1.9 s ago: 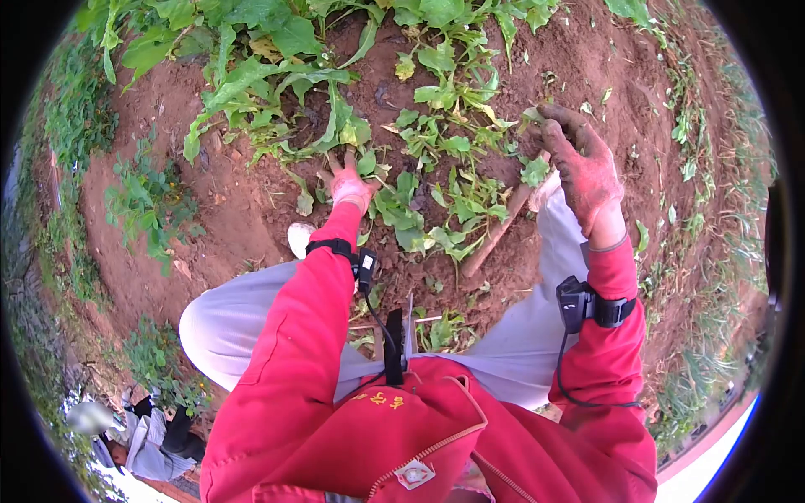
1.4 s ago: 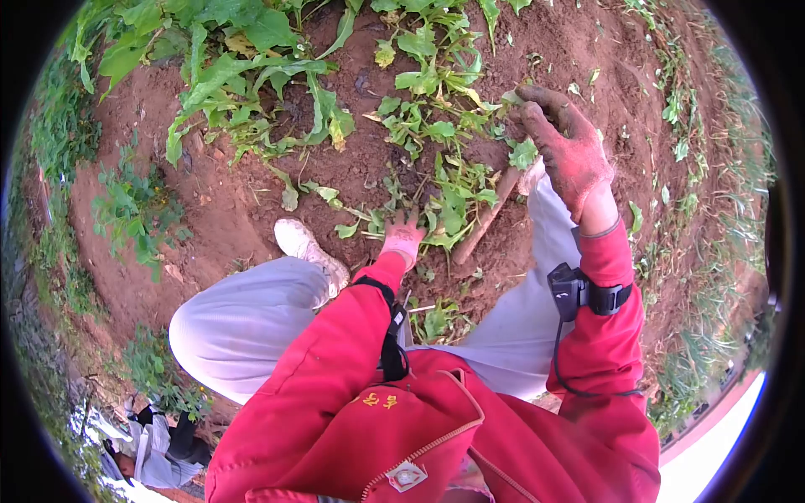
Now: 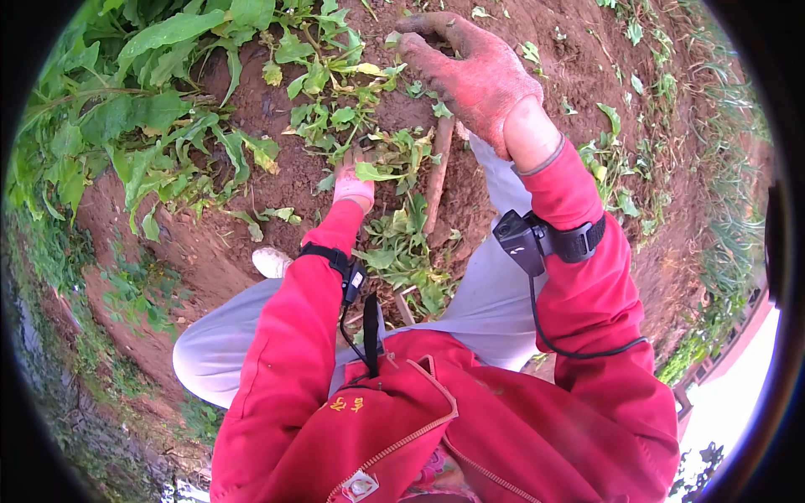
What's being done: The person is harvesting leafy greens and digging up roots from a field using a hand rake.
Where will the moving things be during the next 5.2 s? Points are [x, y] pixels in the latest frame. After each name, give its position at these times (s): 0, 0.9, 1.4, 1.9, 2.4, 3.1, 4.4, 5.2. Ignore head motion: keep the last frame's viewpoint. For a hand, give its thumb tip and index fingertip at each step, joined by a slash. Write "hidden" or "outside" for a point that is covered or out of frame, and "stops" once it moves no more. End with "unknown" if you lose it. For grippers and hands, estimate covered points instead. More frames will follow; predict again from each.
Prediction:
wooden-handled hand rake: [441, 153] [441, 153] [441, 153] [448, 109] [382, 134] [342, 293] [449, 353] [379, 249]
left hand: [364, 166]/[366, 155] [379, 198]/[375, 200] [317, 198]/[298, 186] [239, 262]/[224, 234] [232, 274]/[221, 249] [224, 256]/[210, 220] [261, 231]/[244, 187] [231, 246]/[217, 201]
right hand: [410, 48]/[416, 32] [422, 50]/[425, 38] [437, 99]/[441, 87] [435, 199]/[435, 194] [373, 143]/[367, 147] [354, 236]/[348, 241] [454, 363]/[460, 360] [384, 272]/[387, 276]

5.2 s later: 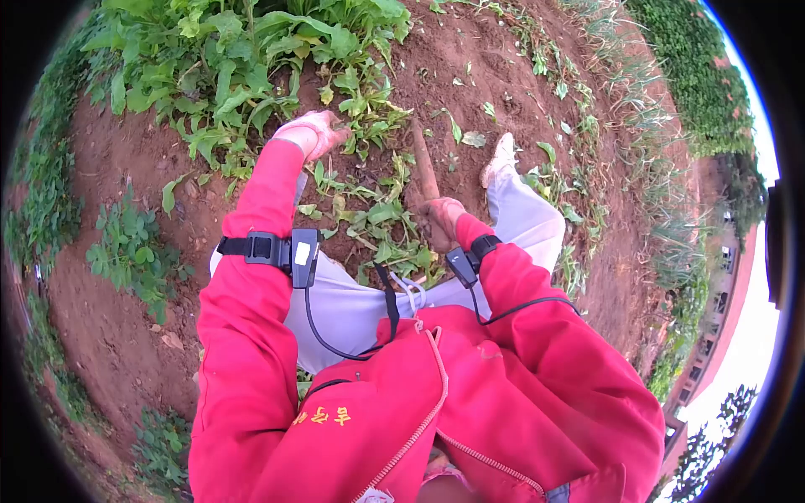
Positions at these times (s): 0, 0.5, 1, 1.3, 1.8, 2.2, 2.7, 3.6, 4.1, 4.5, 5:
wooden-handled hand rake: [426, 176] [541, 134] [425, 190] [470, 188] [412, 199] [454, 205] [403, 194] [412, 198] [486, 119] [481, 97] [473, 94]
left hand: [348, 134]/[328, 119] [350, 139]/[330, 123] [351, 133]/[330, 119] [354, 134]/[334, 118] [349, 132]/[329, 115] [350, 136]/[329, 123] [336, 136]/[316, 122] [336, 135]/[317, 120] [344, 156]/[326, 146] [360, 181]/[356, 179] [357, 188]/[356, 194]
right hand: [417, 215]/[420, 219] [523, 187]/[530, 191] [423, 233]/[427, 236] [489, 236]/[495, 241] [417, 232]/[420, 234] [472, 245]/[477, 251] [401, 227]/[403, 230] [424, 240]/[428, 242] [483, 140]/[485, 146] [477, 109]/[477, 113] [477, 108]/[473, 113]

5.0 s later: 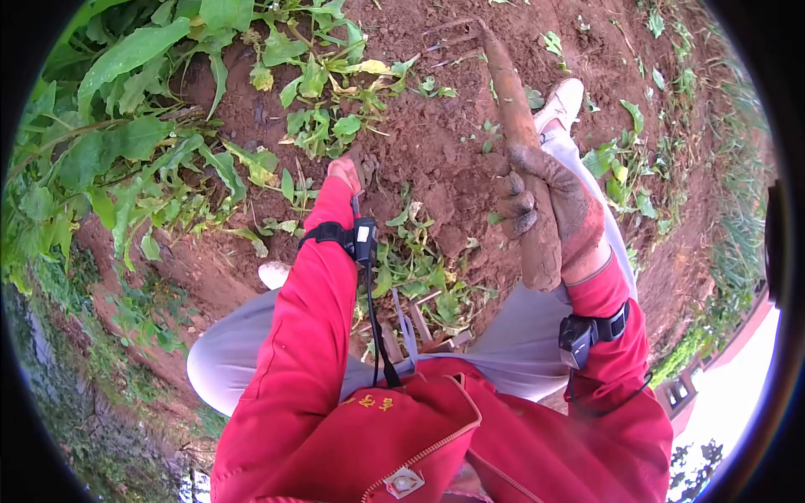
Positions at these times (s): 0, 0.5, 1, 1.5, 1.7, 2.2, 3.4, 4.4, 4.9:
wooden-handled hand rake: [516, 119] [505, 119] [519, 126] [522, 121] [521, 124] [524, 131] [524, 130] [496, 145] [491, 150]
left hand: [357, 166]/[358, 172] [388, 189]/[374, 186] [384, 148]/[365, 157] [409, 196]/[398, 189] [376, 185]/[361, 169] [376, 180]/[363, 166] [425, 196]/[406, 179] [265, 213]/[244, 211] [332, 214]/[309, 193]
right hand: [522, 148]/[512, 160] [506, 137]/[498, 152] [516, 144]/[510, 158] [522, 140]/[515, 161] [519, 139]/[510, 156] [519, 144]/[510, 163] [521, 142]/[507, 153] [483, 118]/[474, 129] [480, 122]/[469, 131]

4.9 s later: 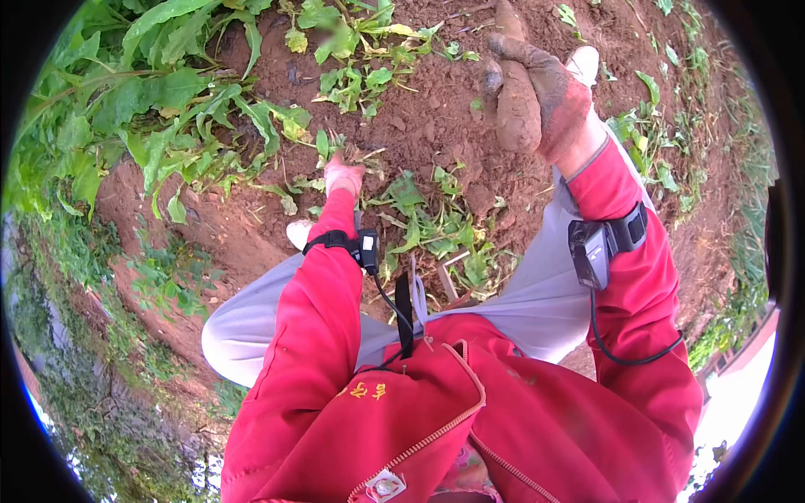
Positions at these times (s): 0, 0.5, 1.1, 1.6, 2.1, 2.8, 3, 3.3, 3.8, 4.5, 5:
wooden-handled hand rake: [512, 63] [515, 73] [515, 70] [517, 74] [518, 73] [520, 73] [519, 71] [521, 75] [526, 82] [530, 80] [526, 73]
handful of leafy stems and roots: hidden hidden hidden hidden [331, 150] [323, 143] [349, 137] [403, 166] [430, 156] hidden hidden
left hand: [362, 168]/[340, 149] [330, 167]/[319, 165] [360, 166]/[353, 161] [373, 174]/[359, 177] [358, 197]/[360, 184] [332, 153]/[317, 145] [357, 151]/[341, 139] [413, 181]/[392, 157] [425, 169]/[416, 158] [399, 169]/[419, 146] [404, 237]/[406, 219]
right hand: [500, 40]/[491, 48] [501, 44]/[497, 52] [500, 39]/[496, 50] [503, 44]/[496, 51] [505, 36]/[497, 50] [503, 44]/[497, 56] [505, 41]/[491, 54] [507, 41]/[492, 57] [516, 45]/[497, 59] stops

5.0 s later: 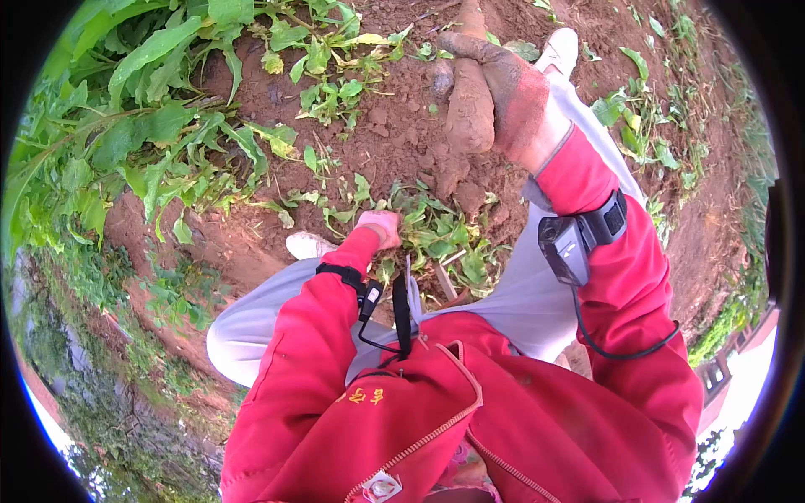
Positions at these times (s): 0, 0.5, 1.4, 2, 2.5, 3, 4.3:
wooden-handled hand rake: [469, 68] [466, 69] [460, 72] [459, 74] [462, 71] [461, 68] [427, 117]
bunch of leafy greens: [362, 195] [345, 151] [389, 197] [375, 168] [395, 194] [410, 196] [173, 206]
left hand: [394, 241]/[396, 224] [362, 170]/[338, 159] [381, 222]/[372, 195] [375, 201]/[369, 193] [401, 210]/[386, 206] [416, 229]/[427, 206] [189, 224]/[177, 217]
right hand: [450, 39]/[444, 55] [444, 40]/[440, 50] [440, 43]/[436, 53] [440, 35]/[429, 60] [447, 37]/[433, 54] [443, 41]/[436, 53] [412, 85]/[408, 95]

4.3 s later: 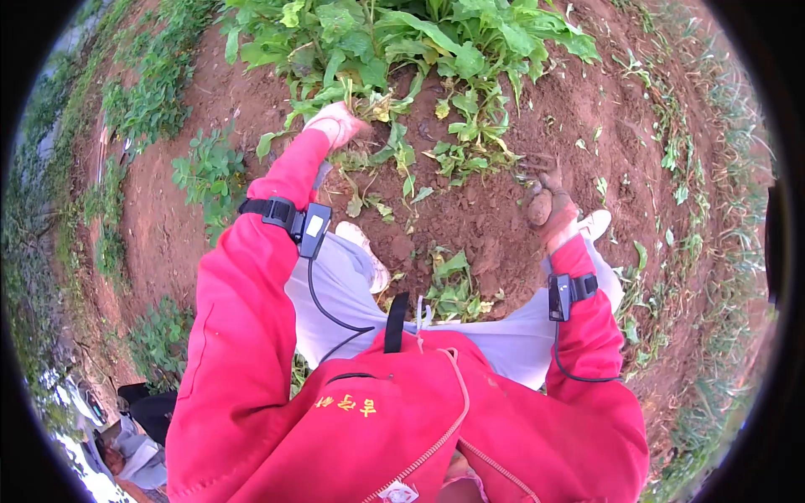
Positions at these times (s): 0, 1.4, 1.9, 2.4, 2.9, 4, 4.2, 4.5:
wooden-handled hand rake: [542, 192] [484, 228] [507, 248] [572, 209] [517, 178] [507, 203] [509, 239] [629, 178]
bunch of leafy greens: [365, 113] [248, 298] hidden hidden hidden hidden hidden hidden
left hand: [368, 132]/[349, 122] [275, 297]/[276, 293] [210, 241]/[212, 234] [413, 128]/[404, 109] [432, 136]/[420, 117] [436, 128]/[430, 103] [436, 132]/[428, 105] [433, 140]/[426, 111]
right hand: [546, 175]/[541, 178] [474, 223]/[469, 224] [502, 223]/[501, 234] [541, 218]/[538, 225] [491, 216]/[494, 222] [472, 248]/[472, 251] [478, 281]/[482, 282] [566, 219]/[572, 223]

